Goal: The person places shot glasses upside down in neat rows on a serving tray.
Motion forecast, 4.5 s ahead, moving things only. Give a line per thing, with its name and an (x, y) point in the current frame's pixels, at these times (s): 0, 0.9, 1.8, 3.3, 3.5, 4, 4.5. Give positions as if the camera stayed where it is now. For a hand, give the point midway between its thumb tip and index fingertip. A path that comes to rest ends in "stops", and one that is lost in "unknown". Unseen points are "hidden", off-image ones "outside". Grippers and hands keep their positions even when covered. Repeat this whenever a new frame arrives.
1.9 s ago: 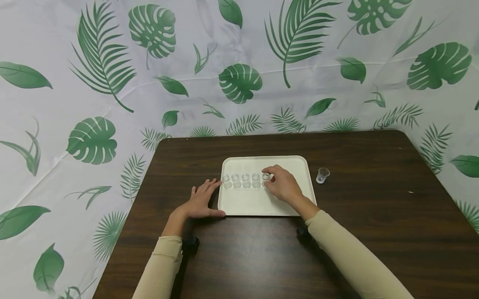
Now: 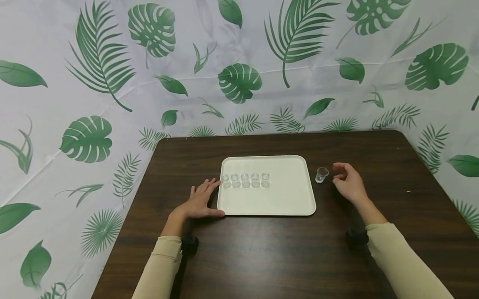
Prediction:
clear shot glass: (321, 174) (321, 174) (331, 171) (292, 180) (289, 179) (279, 179) (276, 179)
right hand: (337, 172) (324, 178) (332, 175) (293, 175) (288, 175) (279, 174) (276, 175)

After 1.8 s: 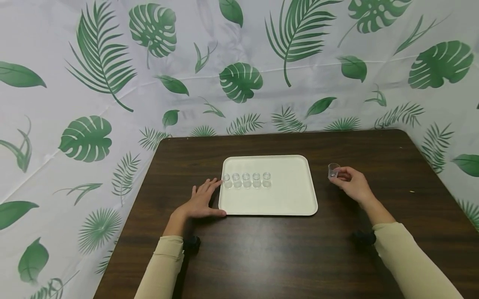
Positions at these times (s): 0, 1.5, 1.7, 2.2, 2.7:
clear shot glass: (333, 171) (294, 180) (290, 179) (280, 179) (277, 179)
right hand: (334, 175) (294, 175) (290, 175) (280, 174) (277, 175)

